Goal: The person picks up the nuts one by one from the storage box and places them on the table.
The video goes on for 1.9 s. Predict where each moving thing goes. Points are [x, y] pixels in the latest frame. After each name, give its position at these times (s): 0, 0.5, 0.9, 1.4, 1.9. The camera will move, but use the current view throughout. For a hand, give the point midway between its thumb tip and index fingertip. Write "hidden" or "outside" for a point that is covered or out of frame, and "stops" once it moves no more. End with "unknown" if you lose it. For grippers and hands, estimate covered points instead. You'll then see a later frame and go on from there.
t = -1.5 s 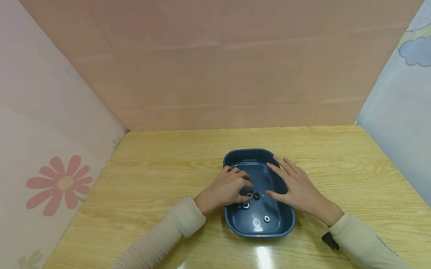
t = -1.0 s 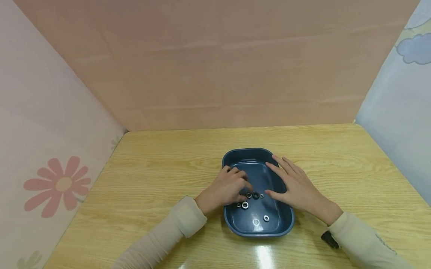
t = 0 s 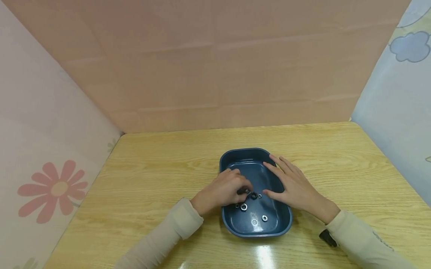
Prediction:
medium silver nut: [247, 191] [247, 187] [245, 183] [231, 174] [211, 170]
left hand: [253, 197] [252, 192] [251, 188] [235, 176] [215, 173]

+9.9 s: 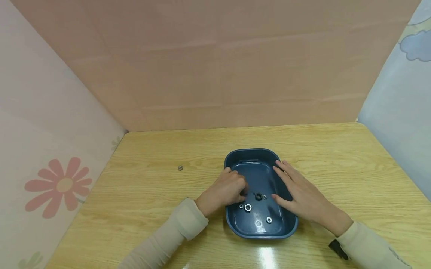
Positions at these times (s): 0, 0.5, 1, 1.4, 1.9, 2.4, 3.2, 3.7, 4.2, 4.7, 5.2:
tiny silver nut: hidden hidden hidden hidden [247, 193] [246, 192] [247, 191] [247, 191] [246, 188] [243, 183] [236, 178]
left hand: [249, 200] [247, 202] [246, 203] [247, 203] [251, 197] [251, 197] [253, 195] [253, 195] [252, 193] [249, 185] [241, 181]

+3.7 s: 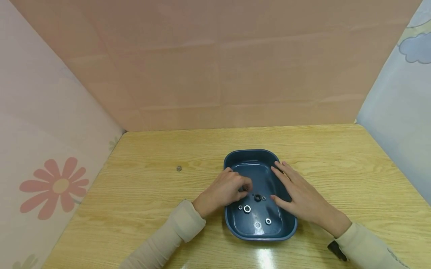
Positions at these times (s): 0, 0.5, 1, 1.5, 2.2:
tiny silver nut: [246, 192] [246, 189] [242, 184] [235, 180] [215, 169]
left hand: [253, 196] [251, 194] [249, 187] [241, 182] [220, 171]

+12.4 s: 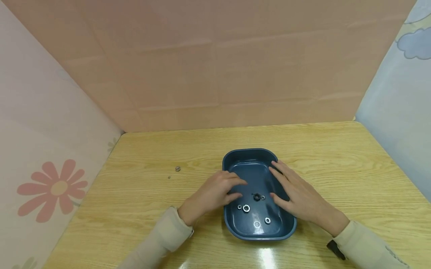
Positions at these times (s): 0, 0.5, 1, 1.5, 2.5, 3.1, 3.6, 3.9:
black nut: [257, 197] [257, 197] [257, 197] [257, 197] [257, 197] [254, 194] [254, 189] [247, 183]
left hand: [248, 193] [254, 194] [258, 194] [259, 196] [262, 201] [260, 198] [259, 193] [253, 187]

